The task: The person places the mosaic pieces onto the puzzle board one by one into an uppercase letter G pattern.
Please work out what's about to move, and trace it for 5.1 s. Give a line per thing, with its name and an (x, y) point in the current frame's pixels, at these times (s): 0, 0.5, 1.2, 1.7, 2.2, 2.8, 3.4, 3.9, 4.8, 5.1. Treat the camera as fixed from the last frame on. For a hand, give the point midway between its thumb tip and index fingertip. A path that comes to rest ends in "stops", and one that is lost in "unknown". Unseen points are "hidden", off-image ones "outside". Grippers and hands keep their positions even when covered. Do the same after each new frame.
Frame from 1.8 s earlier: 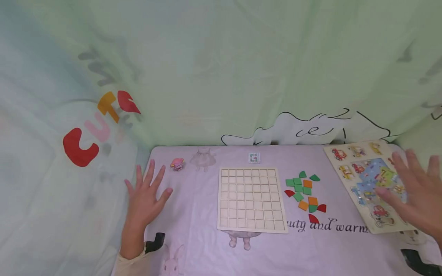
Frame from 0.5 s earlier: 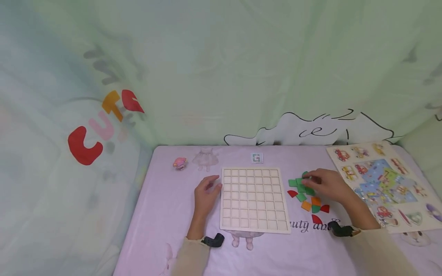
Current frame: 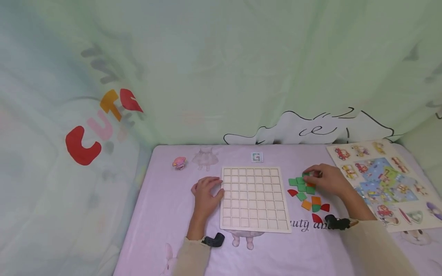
green quarter-circle tile: hidden hidden (318, 177) (318, 176) (319, 177) (318, 175) (317, 174) (315, 174) (288, 177) (275, 178)
right hand: (313, 176) (317, 174) (324, 178) (325, 177) (325, 179) (325, 178) (324, 178) (323, 177) (295, 175) (284, 177)

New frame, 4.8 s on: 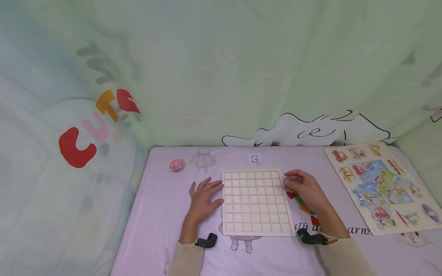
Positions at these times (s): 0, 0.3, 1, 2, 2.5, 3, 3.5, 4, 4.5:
green quarter-circle tile: (287, 179) (274, 181) (263, 178) (259, 181) stops
right hand: (294, 177) (283, 179) (274, 177) (270, 180) (270, 182) (271, 183) (272, 182) (272, 182) (280, 178)

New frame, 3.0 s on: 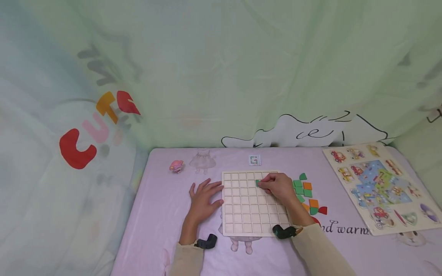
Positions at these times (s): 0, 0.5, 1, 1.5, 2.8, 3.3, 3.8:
right hand: (270, 184) (271, 183) (271, 183) (279, 179) (317, 185) stops

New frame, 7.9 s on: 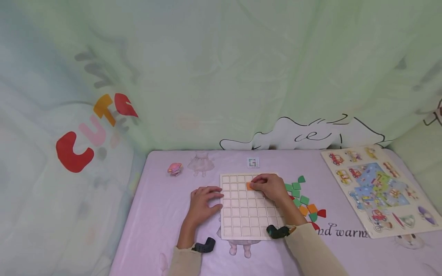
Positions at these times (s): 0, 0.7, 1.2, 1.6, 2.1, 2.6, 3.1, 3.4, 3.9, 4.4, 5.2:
green square tile: (296, 186) (296, 186) (296, 186) (296, 186) (296, 186) (296, 186) (297, 187) (301, 182) (280, 186) (257, 187) (242, 186)
right hand: (261, 184) (262, 184) (264, 184) (288, 176) (305, 182) (304, 185) (307, 186) (309, 181) (289, 182) (268, 186) (253, 183)

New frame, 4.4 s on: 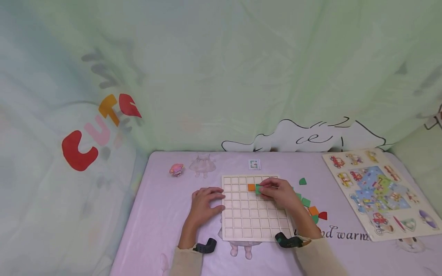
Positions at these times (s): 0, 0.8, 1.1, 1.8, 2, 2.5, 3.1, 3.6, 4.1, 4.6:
green square tile: (258, 189) (243, 187) stops
right hand: (269, 188) (255, 185) (254, 185) (254, 185) (254, 185) (254, 186) (256, 185) (270, 183) (297, 175) (312, 178)

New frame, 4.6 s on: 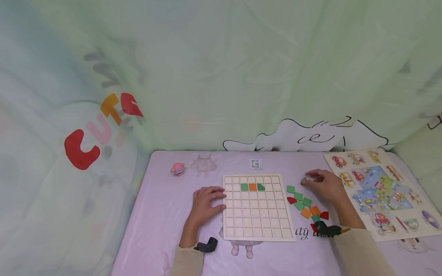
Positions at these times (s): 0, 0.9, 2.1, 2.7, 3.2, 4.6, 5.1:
green quarter-circle tile: (304, 181) (304, 181) (290, 178) (263, 179) (245, 182) (237, 188) (237, 188)
right hand: (313, 178) (314, 181) (299, 178) (275, 178) (258, 180) (248, 185) (248, 185)

